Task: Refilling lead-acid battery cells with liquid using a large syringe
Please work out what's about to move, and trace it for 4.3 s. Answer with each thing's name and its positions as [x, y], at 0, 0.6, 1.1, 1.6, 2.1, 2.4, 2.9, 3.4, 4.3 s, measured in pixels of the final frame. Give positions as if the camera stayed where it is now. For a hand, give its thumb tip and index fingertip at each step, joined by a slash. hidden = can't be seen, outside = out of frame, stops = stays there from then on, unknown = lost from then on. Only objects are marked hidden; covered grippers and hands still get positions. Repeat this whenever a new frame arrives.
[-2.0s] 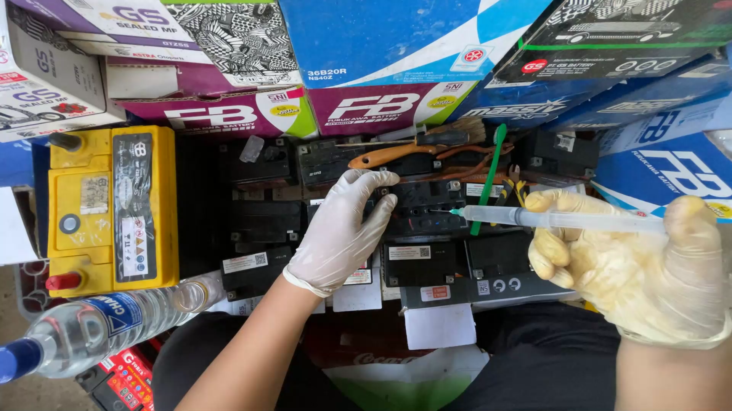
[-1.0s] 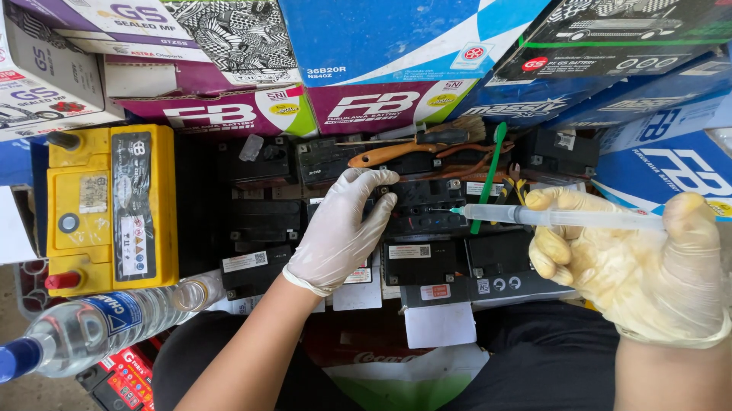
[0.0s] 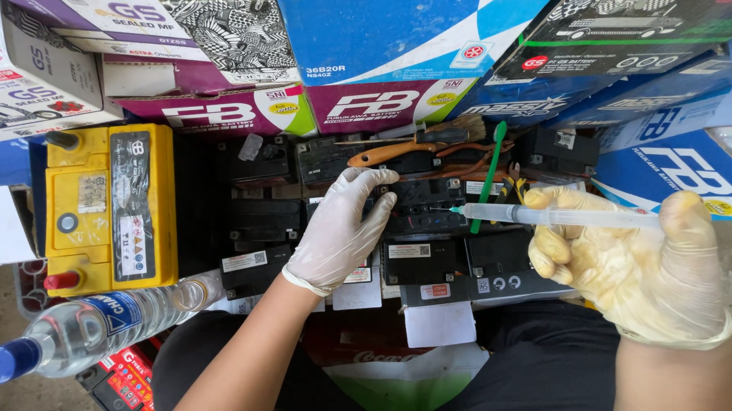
large clear syringe with green needle hub: [538, 216] [537, 216] [537, 215] [537, 215] [537, 216] [536, 216] [535, 216] [535, 216] [551, 208]
right hand: [679, 190]/[533, 200] [668, 190]/[534, 200] [665, 191]/[535, 200] [670, 191]/[536, 201] [673, 191]/[534, 200] [672, 191]/[533, 202] [664, 193]/[534, 202] [657, 192]/[529, 201] [697, 183]/[550, 195]

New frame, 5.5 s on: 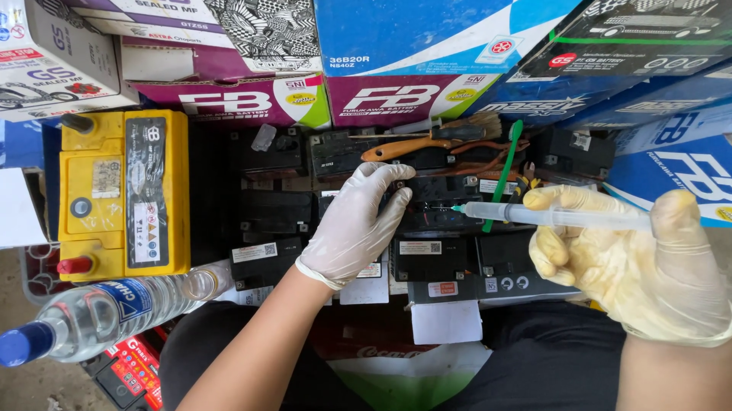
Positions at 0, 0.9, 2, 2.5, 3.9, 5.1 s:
large clear syringe with green needle hub: [538, 216] [532, 219] [529, 220] stops
right hand: [678, 188]/[532, 201] [661, 197]/[528, 207] [633, 201]/[525, 209] [628, 200]/[526, 212] [615, 202]/[521, 208] [591, 211]/[525, 214]

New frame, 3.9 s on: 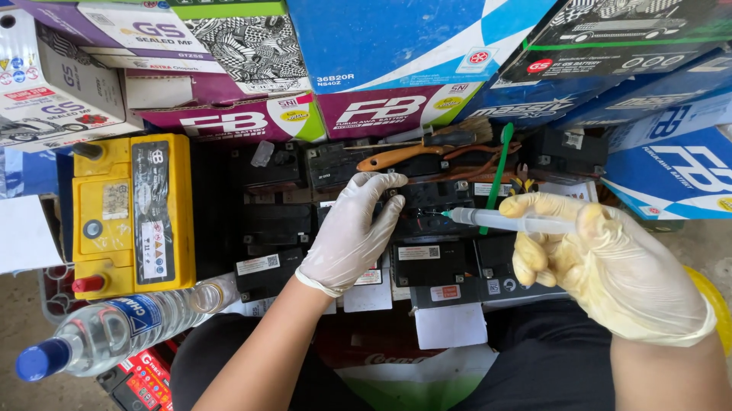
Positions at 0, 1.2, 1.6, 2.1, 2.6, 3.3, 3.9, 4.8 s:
right hand: [593, 204]/[508, 213] [572, 213]/[511, 219] [574, 212]/[511, 211] [566, 219]/[500, 221] [558, 229]/[499, 229] [565, 223]/[499, 223] [571, 210]/[510, 212] [551, 230]/[506, 220]

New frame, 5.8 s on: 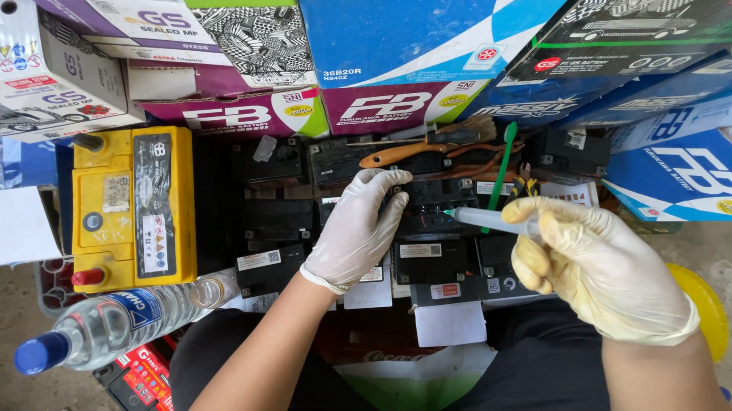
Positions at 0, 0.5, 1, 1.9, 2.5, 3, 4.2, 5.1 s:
large clear syringe with green needle hub: [509, 223] [512, 217] [550, 163] [508, 136] [488, 138] [490, 136] [507, 133] [485, 157]
right hand: [549, 221]/[512, 219] [530, 245]/[504, 215] [643, 124]/[591, 93] [550, 102]/[526, 86] [519, 108]/[495, 101] [526, 106]/[492, 103] [588, 101]/[521, 91] [569, 117]/[498, 150]

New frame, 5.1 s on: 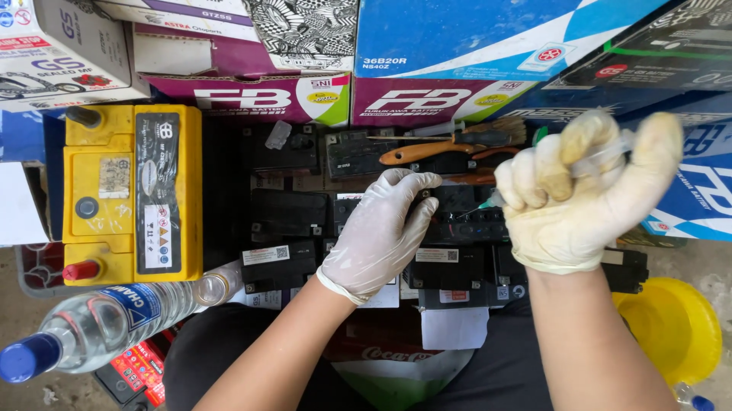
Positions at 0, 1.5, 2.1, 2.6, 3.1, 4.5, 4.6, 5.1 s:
large clear syringe with green needle hub: [557, 171] [554, 169] [583, 157] [547, 145] [526, 141] [530, 138] [531, 137] [536, 141]
left hand: [430, 206]/[436, 184] [431, 205]/[435, 182] [445, 267]/[442, 180] [439, 256]/[442, 180] stops
right hand: [676, 136]/[576, 166] [631, 148]/[574, 112] [650, 134]/[629, 96] [589, 119]/[561, 91] [562, 111]/[532, 109] [589, 110]/[534, 96] [593, 107]/[537, 92] [586, 115]/[546, 107]

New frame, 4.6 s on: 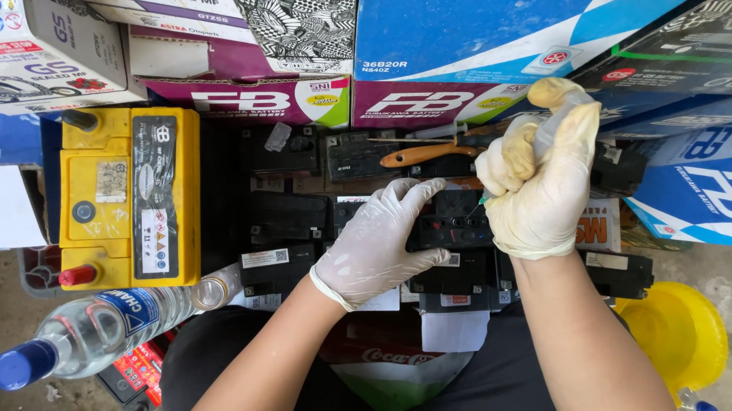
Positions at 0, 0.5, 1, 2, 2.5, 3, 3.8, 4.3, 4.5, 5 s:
large clear syringe with green needle hub: [538, 144] [542, 148] [552, 147] [563, 149] [550, 150] [535, 155] [526, 162] [534, 163] stops
left hand: [441, 261]/[442, 182] [442, 261]/[443, 183] [443, 263]/[444, 182] [443, 262]/[445, 183] [441, 262]/[444, 182] [444, 262]/[444, 182] [499, 205]/[521, 165] [502, 207]/[521, 176] [498, 206]/[518, 175] [502, 206]/[515, 169]
right hand: [603, 114]/[544, 97] [595, 123]/[553, 113] [617, 120]/[566, 119] [637, 115]/[584, 109] [631, 126]/[566, 126] [608, 127]/[547, 135] [556, 140]/[548, 122] [563, 146]/[553, 128] [553, 147]/[538, 118] [559, 139]/[544, 110]

